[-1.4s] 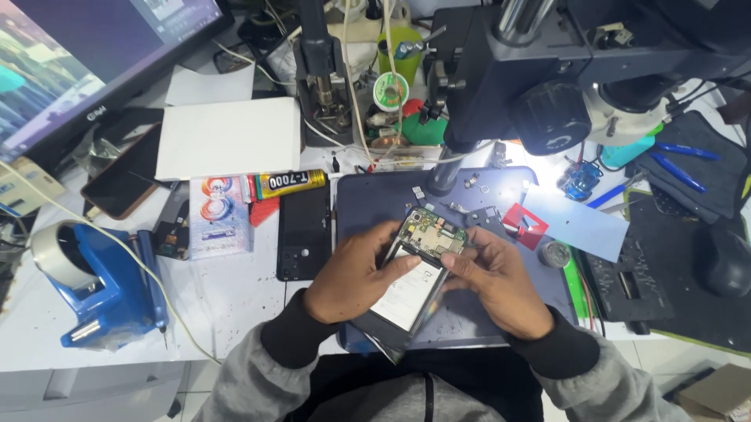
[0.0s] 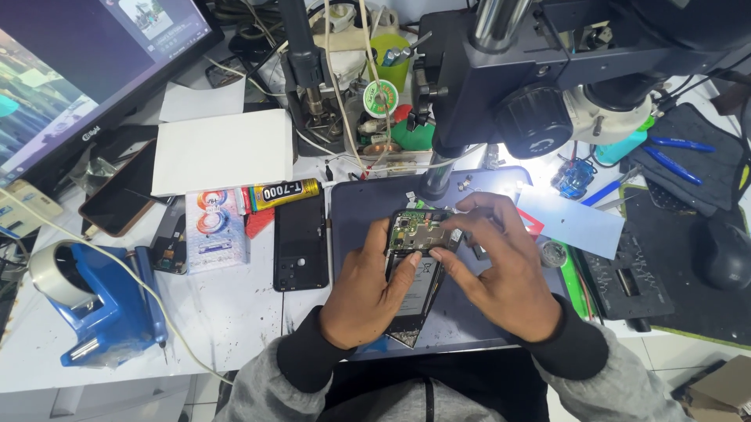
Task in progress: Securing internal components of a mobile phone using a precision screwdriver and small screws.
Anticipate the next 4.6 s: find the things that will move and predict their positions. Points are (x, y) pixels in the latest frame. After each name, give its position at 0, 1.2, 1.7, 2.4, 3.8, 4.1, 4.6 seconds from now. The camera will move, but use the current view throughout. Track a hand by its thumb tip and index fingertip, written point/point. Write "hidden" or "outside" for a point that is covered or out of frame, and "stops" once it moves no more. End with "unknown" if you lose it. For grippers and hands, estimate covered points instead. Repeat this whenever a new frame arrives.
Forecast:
opened smartphone with exposed board and battery: (413, 265) (417, 264) (416, 266) (419, 269) (406, 277) (405, 275) (367, 244)
left hand: (415, 254)/(406, 225) (414, 253)/(399, 203) (415, 252)/(396, 202) (423, 262)/(403, 222) (403, 229)/(405, 226) (400, 227)/(402, 223) (359, 212)/(359, 204)
right hand: (437, 251)/(445, 228) (454, 229)/(440, 202) (456, 227)/(440, 206) (459, 234)/(444, 210) (464, 234)/(439, 206) (454, 241)/(434, 208) (427, 258)/(418, 248)

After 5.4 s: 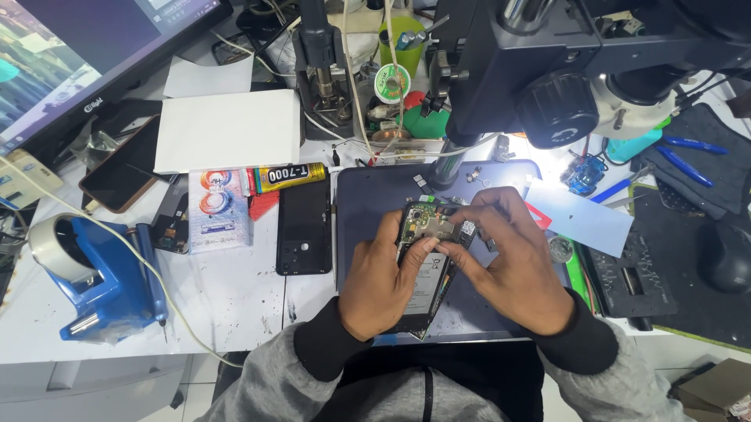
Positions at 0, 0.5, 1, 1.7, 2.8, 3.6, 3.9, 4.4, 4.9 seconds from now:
left hand: (428, 236)/(424, 217) (433, 242)/(426, 218) (432, 239)/(424, 221) (404, 231)/(423, 214) (401, 230)/(421, 231) (415, 221)/(418, 230) (422, 229)/(417, 223) (435, 252)/(421, 220) (436, 253)/(422, 222)
right hand: (448, 244)/(455, 221) (453, 232)/(456, 221) (454, 230)/(457, 205) (457, 227)/(456, 205) (455, 222)/(450, 207) (473, 224)/(445, 207) (467, 233)/(447, 208) (448, 235)/(449, 220) (448, 227)/(449, 221)

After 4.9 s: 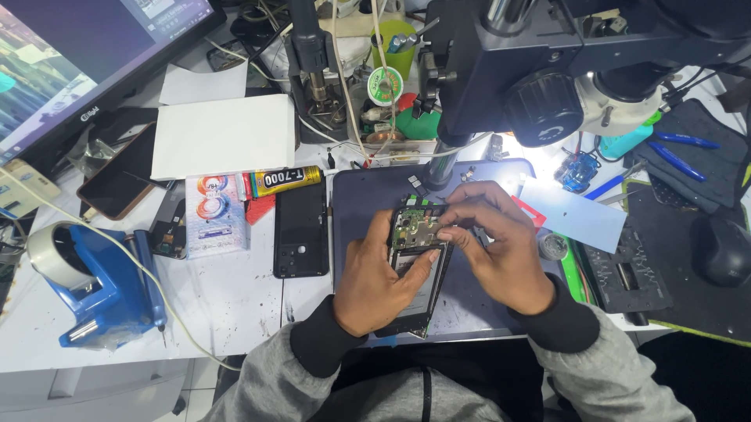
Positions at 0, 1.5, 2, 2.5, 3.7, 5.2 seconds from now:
opened smartphone with exposed board and battery: (414, 264) (415, 270) (389, 259) (409, 288) (397, 260) (431, 252)
flat black panel with green print: (432, 302) (432, 302) (415, 296) (400, 320) hidden hidden
left hand: (429, 253)/(415, 222) (409, 225)/(411, 219) (404, 215)/(407, 210) (440, 265)/(429, 239) (426, 289)/(426, 240) (417, 267)/(414, 245)
right hand: (441, 227)/(441, 221) (445, 225)/(444, 210) (416, 308)/(428, 268) (477, 232)/(501, 198) (471, 240)/(484, 210) (456, 290)/(450, 256)

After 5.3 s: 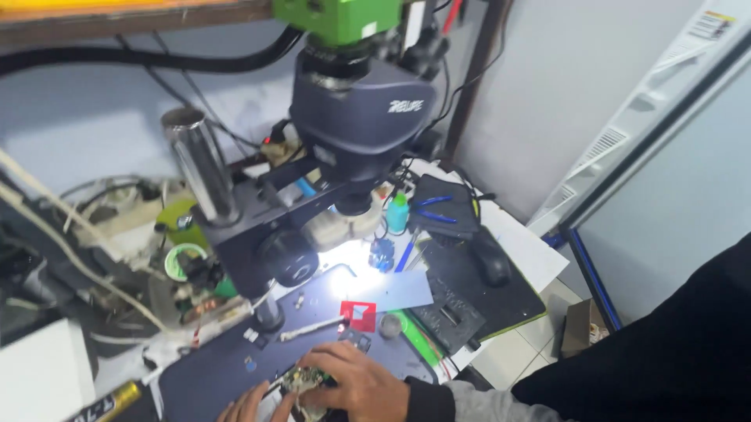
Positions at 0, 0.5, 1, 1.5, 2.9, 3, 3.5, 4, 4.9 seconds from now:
opened smartphone with exposed board and battery: (291, 396) (289, 397) (284, 397) (285, 405) outside stops
black plastic motherboard cover: hidden hidden hidden hidden (332, 357) (333, 358) (313, 360) (315, 363) (288, 396)
left hand: (290, 401)/(276, 394) (282, 409)/(279, 399) (279, 405)/(254, 390) (282, 406)/(256, 390) outside/(288, 396) outside/(288, 397) outside/(294, 409) outside/(296, 408) outside/(283, 412)
right hand: outside/(297, 401) outside/(308, 397) outside/(304, 398) outside/(308, 395) (344, 378)/(345, 331) (344, 372)/(338, 332) (316, 352)/(309, 350) (314, 379)/(316, 360) (305, 407)/(293, 372)

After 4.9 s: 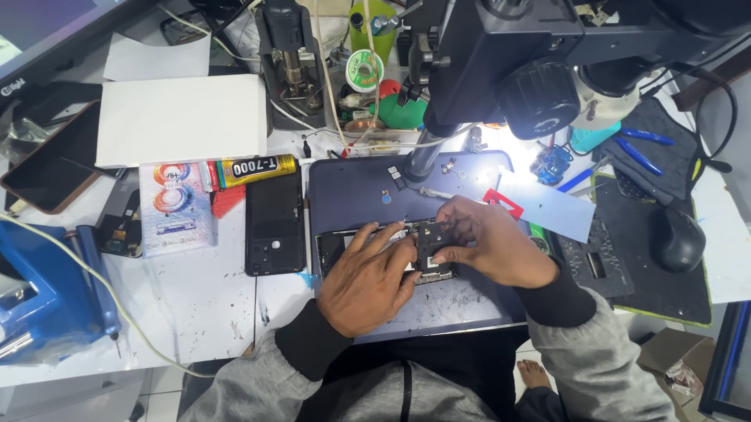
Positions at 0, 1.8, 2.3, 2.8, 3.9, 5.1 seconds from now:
right hand: (433, 261)/(434, 226) (440, 240)/(432, 231) (442, 243)/(430, 228) (448, 267)/(439, 227) (441, 273)/(437, 226) (438, 274)/(437, 227)

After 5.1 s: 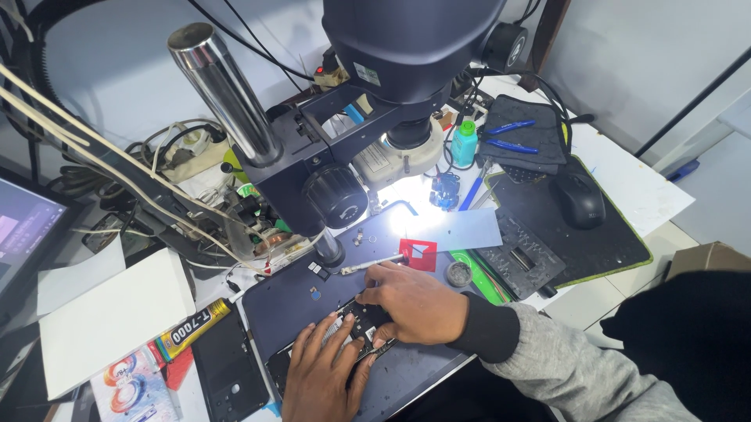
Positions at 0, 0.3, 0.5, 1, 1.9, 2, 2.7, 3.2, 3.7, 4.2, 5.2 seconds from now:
silver precision screwdriver with red cap: (372, 264) (372, 264) (372, 264) (393, 252) (378, 277) (379, 277) (390, 265) (389, 265) (388, 272) (386, 279) (360, 287)
right hand: (376, 343)/(359, 300) (375, 340)/(356, 298) (375, 296)/(362, 275) (391, 263)/(392, 263) (343, 296)/(359, 288) (343, 295)/(358, 286) (352, 287)/(366, 279) (349, 289)/(363, 280) (349, 300)/(360, 289) (347, 306)/(351, 297) (309, 302)/(298, 295)

